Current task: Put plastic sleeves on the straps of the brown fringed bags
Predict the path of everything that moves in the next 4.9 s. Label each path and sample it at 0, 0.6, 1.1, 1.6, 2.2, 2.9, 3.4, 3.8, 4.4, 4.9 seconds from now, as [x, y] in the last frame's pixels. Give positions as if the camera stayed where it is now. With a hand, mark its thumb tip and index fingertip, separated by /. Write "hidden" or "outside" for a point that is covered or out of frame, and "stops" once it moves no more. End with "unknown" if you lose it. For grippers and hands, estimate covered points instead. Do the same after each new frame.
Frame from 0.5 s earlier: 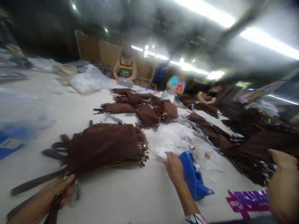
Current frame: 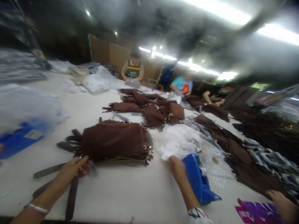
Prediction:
long clear plastic sleeve: [168, 153] [169, 157] [135, 205] [81, 216] outside outside outside outside outside outside
left hand: [90, 156]/[88, 162] [72, 168]/[72, 162] outside/[139, 199] outside outside outside outside outside outside outside
right hand: [169, 160]/[170, 163] [171, 165]/[171, 167] [146, 197]/[148, 205] [99, 203]/[100, 206] outside [52, 207]/[68, 188] outside [58, 205]/[66, 208] [45, 201]/[54, 203] [37, 204]/[56, 205]

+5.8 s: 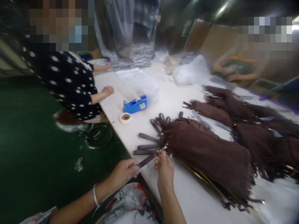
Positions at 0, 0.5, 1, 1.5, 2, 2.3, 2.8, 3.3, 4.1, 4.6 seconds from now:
long clear plastic sleeve: [128, 176] [146, 165] [151, 164] [142, 173] [141, 171] [143, 166] [149, 163] [146, 165] [153, 163] [153, 168]
left hand: [140, 168]/[139, 172] [154, 154]/[156, 158] [162, 149]/[164, 148] [167, 146]/[166, 150] [168, 147]/[166, 150] [167, 147]/[166, 148] [162, 150]/[162, 151] [163, 147]/[166, 148] [161, 153]/[161, 154] [164, 154]/[162, 154]
right hand: [163, 153]/[158, 153] [160, 155]/[159, 154] [163, 158]/[162, 155] [155, 160]/[153, 164] [160, 158]/[156, 158] [164, 155]/[162, 155] [165, 153]/[162, 154] [167, 153]/[165, 157] [164, 156]/[163, 157] [163, 160]/[160, 154]

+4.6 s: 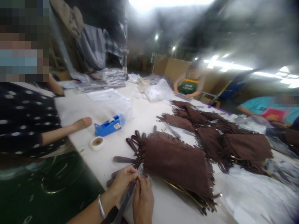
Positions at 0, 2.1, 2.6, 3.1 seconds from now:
brown fringed bag with wrist strap: [177, 162] hidden [171, 157] [174, 161]
long clear plastic sleeve: [128, 196] hidden [132, 180] [122, 193]

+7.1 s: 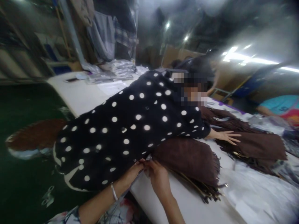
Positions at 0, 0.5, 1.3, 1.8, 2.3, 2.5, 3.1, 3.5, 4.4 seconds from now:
brown fringed bag with wrist strap: [186, 158] [184, 158] [181, 151] [183, 153] [185, 155] [185, 154] [186, 153] [185, 154] [184, 155]
long clear plastic sleeve: [135, 177] [128, 191] [137, 181] [146, 170] [143, 176] [138, 185] [146, 166] [145, 166] [130, 188]
right hand: [151, 168]/[144, 165] [151, 169]/[146, 163] [152, 170]/[150, 158] [150, 167]/[154, 166] [152, 169]/[151, 167] [152, 169]/[151, 166] [147, 166]/[144, 167] [149, 160]/[145, 168] [148, 163]/[145, 167]

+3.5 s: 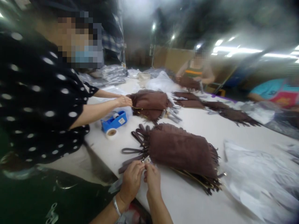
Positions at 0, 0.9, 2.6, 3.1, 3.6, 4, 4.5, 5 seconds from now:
brown fringed bag with wrist strap: [181, 149] [180, 150] [180, 150] [179, 153] [186, 156] [187, 155] [184, 154] [183, 152]
long clear plastic sleeve: [144, 167] [131, 191] [135, 188] [139, 198] [146, 193] [139, 196] [137, 199] [135, 195]
left hand: [142, 169]/[148, 166] [143, 169]/[143, 169] [143, 160]/[147, 167] [153, 165]/[154, 168] [161, 165]/[158, 169] [157, 161]/[156, 168] [153, 162]/[152, 169] [152, 161]/[150, 168]
right hand: [147, 161]/[144, 169] [147, 163]/[144, 168] [177, 174]/[174, 172] [183, 167]/[180, 172] [186, 167]/[183, 172] [182, 174]/[177, 173] [155, 176]/[152, 173] [156, 168]/[154, 170]

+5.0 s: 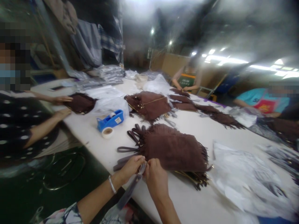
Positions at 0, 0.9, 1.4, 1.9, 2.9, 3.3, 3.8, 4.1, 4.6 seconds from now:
brown fringed bag with wrist strap: [175, 149] [168, 155] [235, 145] hidden hidden hidden hidden hidden hidden
long clear plastic sleeve: [130, 190] [165, 179] [190, 172] hidden hidden hidden hidden hidden hidden
small translucent plastic sleeve: hidden hidden hidden [229, 164] [144, 177] [169, 168] [175, 169] [177, 169] [184, 175]
right hand: [150, 165]/[148, 167] [176, 166]/[169, 164] [270, 155]/[254, 152] [225, 159]/[220, 157] [150, 172]/[148, 175] [174, 171]/[174, 169] [177, 170]/[178, 167] [180, 172]/[179, 168] [187, 175]/[185, 177]

